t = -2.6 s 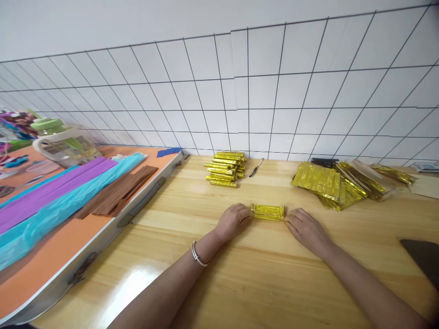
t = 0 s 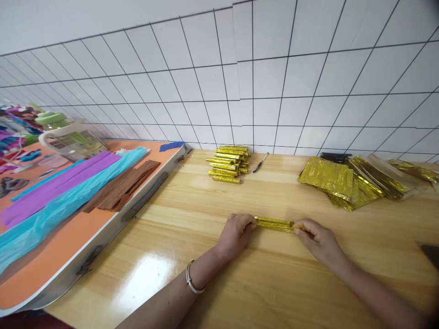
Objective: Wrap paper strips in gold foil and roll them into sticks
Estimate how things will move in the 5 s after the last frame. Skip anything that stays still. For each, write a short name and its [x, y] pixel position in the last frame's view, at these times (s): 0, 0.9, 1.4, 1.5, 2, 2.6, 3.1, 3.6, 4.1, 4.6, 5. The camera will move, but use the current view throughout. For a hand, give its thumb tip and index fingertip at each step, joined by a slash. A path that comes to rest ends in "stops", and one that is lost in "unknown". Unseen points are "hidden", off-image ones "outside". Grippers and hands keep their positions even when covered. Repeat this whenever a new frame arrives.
left hand: [253, 224]/[255, 227] [253, 218]/[253, 221] [254, 220]/[252, 220] [254, 220]/[252, 220] [255, 218]/[253, 217] [255, 220]/[255, 219] [252, 222]/[256, 224] [251, 218]/[255, 220] [255, 222]/[254, 217] [251, 218]/[250, 222] [249, 220]/[251, 223]
right hand: [298, 231]/[296, 233] [294, 224]/[295, 228] [294, 226]/[294, 227] [294, 226]/[294, 228] [295, 225]/[295, 228] [295, 226]/[295, 224] [294, 228]/[292, 225] [295, 229]/[293, 227] [302, 226]/[296, 222] stops

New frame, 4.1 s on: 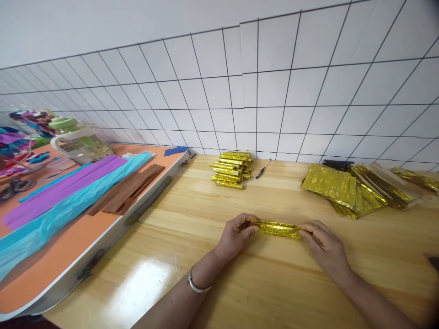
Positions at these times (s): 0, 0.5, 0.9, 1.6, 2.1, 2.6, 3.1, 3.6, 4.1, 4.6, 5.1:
left hand: [258, 229]/[257, 224] [254, 225]/[253, 229] [252, 227]/[254, 230] [250, 228]/[253, 230] [253, 227]/[259, 225] [254, 225]/[263, 223] [258, 238]/[257, 240] [275, 259]/[270, 247] [290, 267]/[280, 245] [285, 274]/[281, 251] [268, 257]/[265, 259]
right hand: [305, 234]/[299, 229] [302, 236]/[299, 232] [299, 238]/[300, 233] [299, 239]/[295, 226] [301, 236]/[296, 237] [306, 238]/[294, 235] [299, 247]/[292, 248] [297, 263]/[292, 247] [297, 265]/[292, 246] [286, 265]/[279, 244] [287, 260]/[279, 242]

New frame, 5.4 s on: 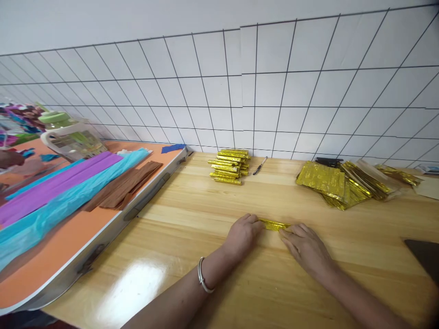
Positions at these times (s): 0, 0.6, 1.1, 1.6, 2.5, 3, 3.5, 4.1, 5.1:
gold foil paper strip: [273, 225] [271, 224] [273, 225] [274, 225] [278, 231] [279, 230] [277, 229] [275, 224] [275, 214]
left hand: [261, 229]/[264, 229] [258, 224]/[260, 213] [259, 226]/[256, 221] [258, 222]/[260, 222] [272, 227]/[269, 230] [268, 223]/[267, 232] [263, 222]/[262, 232] [259, 214]/[253, 220] [258, 208]/[254, 212]
right hand: [287, 239]/[281, 235] [284, 229]/[286, 225] [285, 230]/[290, 228] [287, 229]/[290, 233] [284, 229]/[279, 232] [289, 227]/[285, 232] [292, 228]/[290, 235] [295, 226]/[298, 234] [291, 228]/[290, 206]

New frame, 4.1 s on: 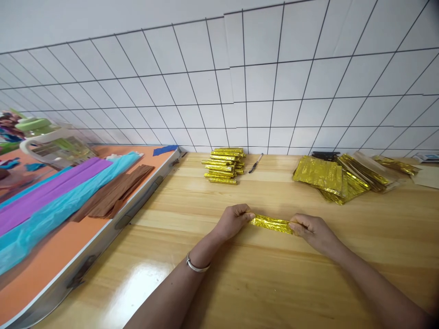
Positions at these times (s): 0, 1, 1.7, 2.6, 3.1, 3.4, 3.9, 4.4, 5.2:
gold foil paper strip: [272, 224] [271, 214] [275, 216] [272, 216] [273, 217] [274, 215] [280, 221] [280, 222] [282, 226]
left hand: [254, 214]/[249, 221] [253, 208]/[250, 213] [258, 219]/[257, 212] [255, 218]/[258, 214] [257, 223]/[261, 220] [258, 223]/[261, 220] [260, 229]/[265, 228] [260, 227]/[264, 226] [261, 226]/[261, 228]
right hand: [292, 225]/[296, 232] [289, 227]/[287, 204] [293, 222]/[287, 215] [291, 223]/[287, 223] [292, 226]/[288, 228] [291, 226]/[289, 227] [301, 233]/[296, 228] [302, 233]/[298, 231] [303, 235]/[304, 239]

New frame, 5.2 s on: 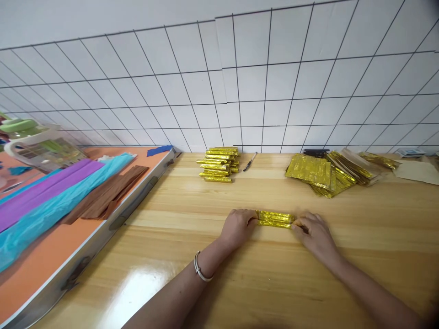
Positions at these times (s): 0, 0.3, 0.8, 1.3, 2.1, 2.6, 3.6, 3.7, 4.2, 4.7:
left hand: [256, 220]/[256, 222] [254, 218]/[255, 220] [255, 217]/[254, 219] [256, 219]/[255, 219] [275, 244]/[277, 233] [283, 252]/[281, 232] [269, 234]/[268, 221] [266, 226]/[267, 220] [267, 216]/[274, 215] [270, 216]/[274, 217]
right hand: [296, 226]/[296, 231] [295, 225]/[297, 230] [294, 225]/[299, 231] [295, 226]/[300, 227] [295, 225]/[298, 227] [296, 227]/[295, 224] [286, 261]/[277, 246] [273, 267]/[266, 252] [283, 203]/[274, 201] [286, 217]/[280, 218]

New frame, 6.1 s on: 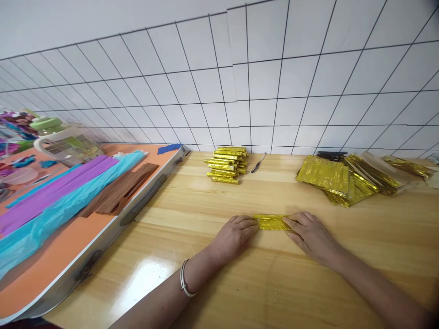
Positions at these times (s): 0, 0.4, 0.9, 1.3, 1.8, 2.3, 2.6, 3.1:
left hand: [252, 235]/[263, 227] [252, 233]/[260, 230] [253, 230]/[258, 224] [255, 228]/[258, 225] [258, 222]/[259, 224] [256, 221]/[256, 221] [255, 222]/[256, 221] [266, 233]/[270, 230]
right hand: [291, 233]/[283, 220] [293, 233]/[284, 220] [299, 228]/[291, 223] [298, 225]/[293, 222] [296, 224]/[294, 226] [295, 221]/[295, 225] [293, 221]/[299, 225] [294, 221]/[299, 222]

